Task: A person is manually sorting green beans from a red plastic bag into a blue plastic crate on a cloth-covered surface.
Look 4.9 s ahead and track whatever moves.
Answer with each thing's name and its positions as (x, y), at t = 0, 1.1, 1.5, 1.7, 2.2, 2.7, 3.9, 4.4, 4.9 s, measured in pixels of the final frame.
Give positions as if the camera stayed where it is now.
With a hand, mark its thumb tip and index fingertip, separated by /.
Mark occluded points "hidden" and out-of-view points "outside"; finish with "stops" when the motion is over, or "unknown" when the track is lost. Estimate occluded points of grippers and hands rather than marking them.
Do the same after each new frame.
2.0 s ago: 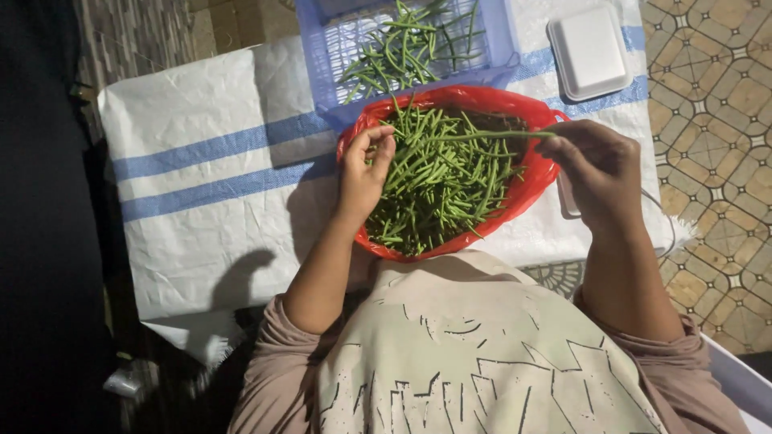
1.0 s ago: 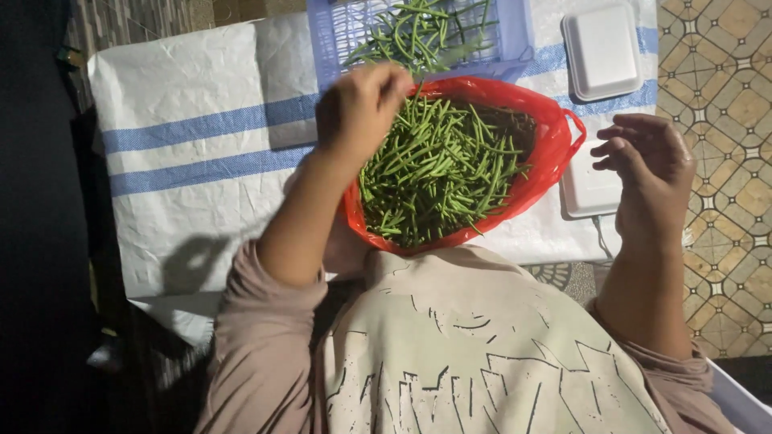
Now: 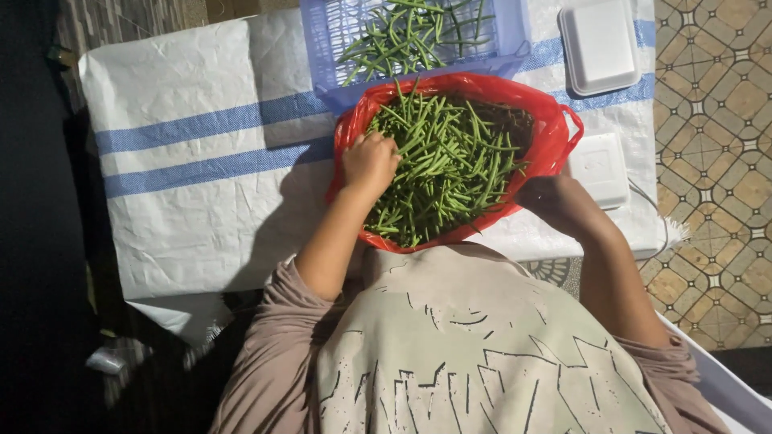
curved green bean: hidden hidden hidden hidden hidden (445, 111) (449, 90) (467, 140) (478, 148)
left hand: (397, 160)/(393, 153) (449, 169)/(449, 161) (390, 175)/(387, 169) (395, 149)/(388, 138) (386, 126)/(383, 119) (432, 151)/(423, 140) (430, 145)/(424, 132) (437, 161)/(441, 149) (436, 155)/(438, 147)
right hand: (516, 199)/(516, 195) (468, 136)/(466, 103) (490, 179)/(489, 161) (505, 171)/(504, 155) (512, 180)/(510, 166) (465, 163)/(458, 140) (507, 133)/(506, 140) (499, 142)/(498, 117) (518, 137)/(506, 133)

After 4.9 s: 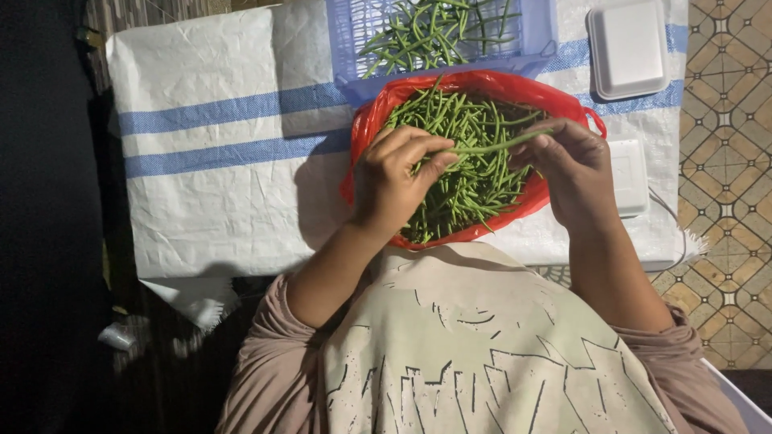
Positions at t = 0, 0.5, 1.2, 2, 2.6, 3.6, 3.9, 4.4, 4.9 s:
curved green bean: (492, 147) (426, 25) hidden hidden hidden hidden hidden hidden hidden
long green bean: hidden hidden hidden hidden (446, 134) (445, 128) (386, 141) hidden hidden
left hand: (450, 152)/(452, 144) (439, 28)/(421, 14) (433, 158)/(437, 139) (408, 143)/(413, 128) (416, 144)/(420, 131) (415, 113)/(416, 110) (372, 109)/(371, 111) (423, 163)/(405, 122) (412, 134)/(400, 119)
right hand: (534, 138)/(522, 134) (607, 142)/(606, 130) (547, 149)/(546, 138) (503, 154)/(497, 142) (487, 138)/(487, 135) (521, 145)/(504, 136) (582, 123)/(574, 116) (508, 149)/(508, 137) (442, 223)/(438, 203)

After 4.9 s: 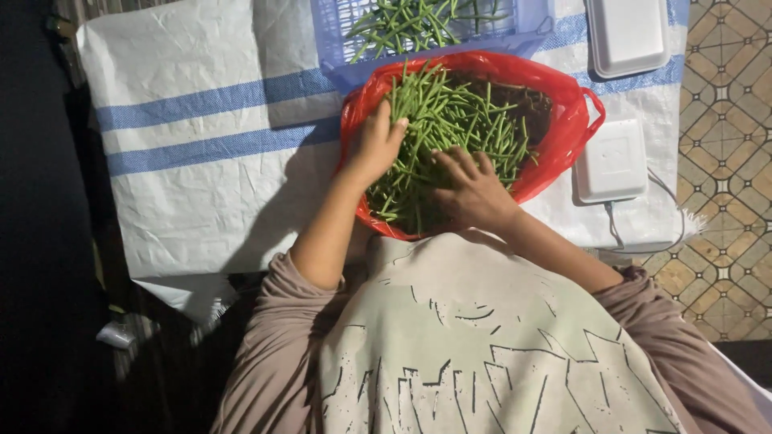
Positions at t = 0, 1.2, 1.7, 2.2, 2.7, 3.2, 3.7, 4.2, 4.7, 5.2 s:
handful of green beans: (410, 106) (404, 122) (392, 122) (394, 119) (396, 111) (398, 113) (398, 124) (386, 129) (387, 128) (396, 128)
green bean: hidden (448, 129) (496, 99) hidden hidden hidden hidden hidden hidden hidden
pair of green beans: hidden hidden hidden hidden hidden (438, 120) (449, 107) (501, 29) (520, 57) (507, 87)
left hand: (407, 120)/(394, 104) (412, 106)/(412, 99) (401, 107)/(401, 105) (402, 104)/(397, 104) (431, 112)/(416, 104) (435, 115)/(422, 115) (412, 110)/(403, 92) (407, 126)/(399, 94) (393, 117)/(402, 94) (406, 115)/(403, 94)
right hand: (441, 212)/(436, 191) (476, 145)/(473, 138) (522, 119)/(520, 116) (449, 116)/(451, 109) (435, 148)/(436, 148) (433, 153)/(438, 148) (451, 133)/(452, 141) (492, 49)/(493, 57) (507, 84)/(495, 87) (503, 112)/(494, 116)

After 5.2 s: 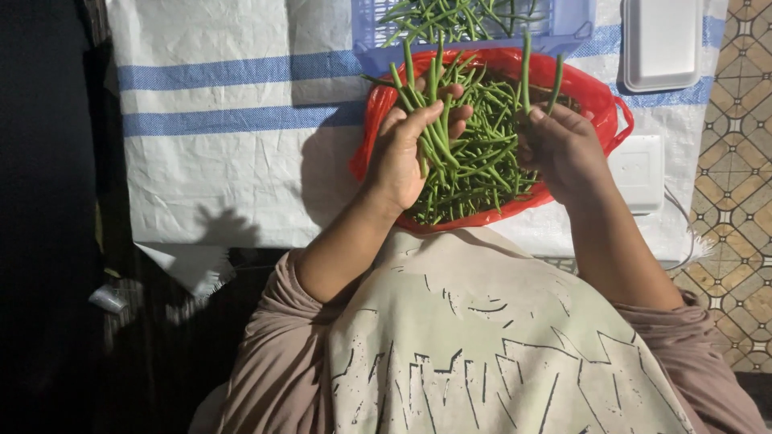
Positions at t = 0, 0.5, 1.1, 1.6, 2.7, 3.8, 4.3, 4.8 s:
handful of green beans: (428, 115) (434, 115) (438, 116) (432, 115) (444, 106) (445, 106) (399, 100) hidden
long green bean: hidden hidden (447, 117) (495, 92) hidden hidden hidden hidden
left hand: (441, 101)/(439, 81) (447, 104)/(448, 80) (441, 115)/(460, 71) (437, 117)/(450, 70) (475, 124)/(466, 73) (435, 92)/(462, 64) (421, 110)/(418, 100) (444, 131)/(446, 102)
right hand: (533, 111)/(523, 115) (487, 153)/(484, 142) (478, 158)/(472, 164) (507, 144)/(498, 149) (462, 162)/(465, 172) (457, 158)/(456, 156) (475, 140)/(474, 136) (490, 128)/(513, 106)

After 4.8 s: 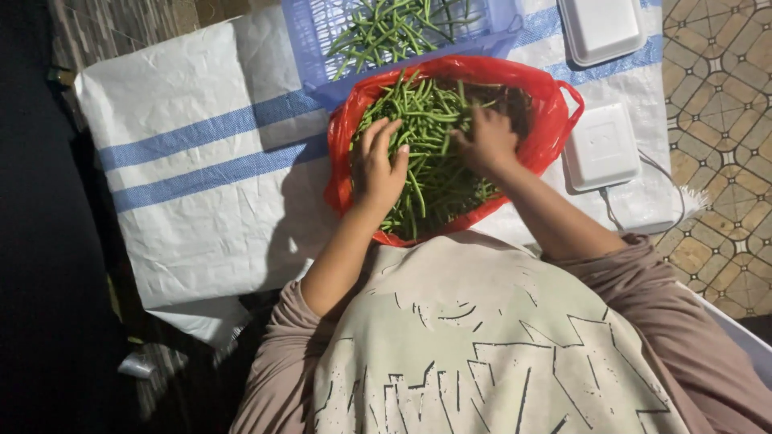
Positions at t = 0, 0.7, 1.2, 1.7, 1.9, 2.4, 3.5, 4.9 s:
left hand: (404, 148)/(399, 120) (420, 174)/(423, 150) (411, 183)/(421, 163) (406, 186)/(411, 164) (404, 185)/(410, 162) (401, 185)/(406, 164) (366, 168)/(360, 150) (446, 127)/(439, 117)
right hand: (452, 133)/(469, 107) (501, 114)/(500, 98) (469, 97)/(461, 77) (432, 131)/(450, 94) (440, 126)/(455, 92) (440, 130)/(454, 97) (420, 177)/(398, 134) (571, 280)/(564, 282)

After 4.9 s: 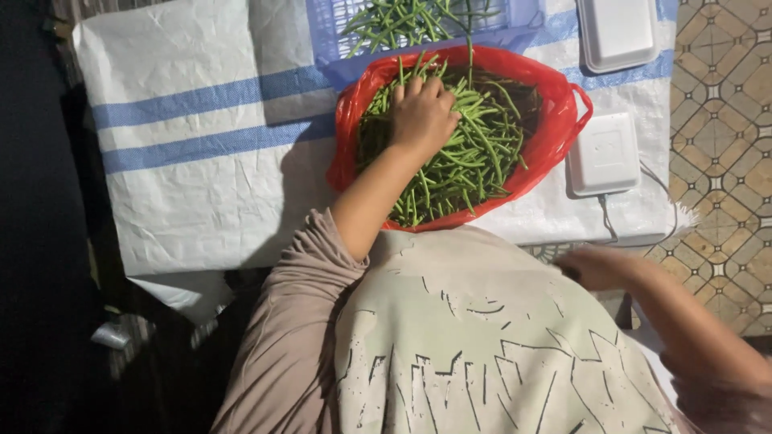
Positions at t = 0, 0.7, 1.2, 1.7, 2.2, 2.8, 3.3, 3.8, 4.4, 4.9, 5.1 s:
small bunch of green beans: hidden (439, 112) (414, 111) (417, 112) (436, 110) (422, 118) (424, 122) (417, 131) stops
green bean: hidden hidden hidden hidden hidden (520, 99) (531, 85) hidden hidden hidden hidden
green bean: hidden hidden hidden hidden hidden hidden hidden hidden hidden (465, 89) (527, 75)
left hand: (457, 113)/(451, 103) (403, 117)/(403, 117) (362, 118)/(364, 120) (369, 130)/(372, 129) (404, 128)/(401, 113) (383, 119)/(386, 107) (384, 119)/(389, 111) (377, 132)/(382, 125) (415, 133)/(393, 90) (410, 116)/(416, 109) (393, 109)/(401, 103)
right hand: (564, 279)/(557, 281) (500, 120)/(491, 93) (502, 53)/(506, 53) (485, 138)/(485, 130) (514, 120)/(512, 115) (508, 118)/(501, 109) (516, 97)/(513, 96) (466, 88)/(450, 84) (452, 151)/(448, 158) (467, 128)/(459, 136) (509, 104)/(507, 102)

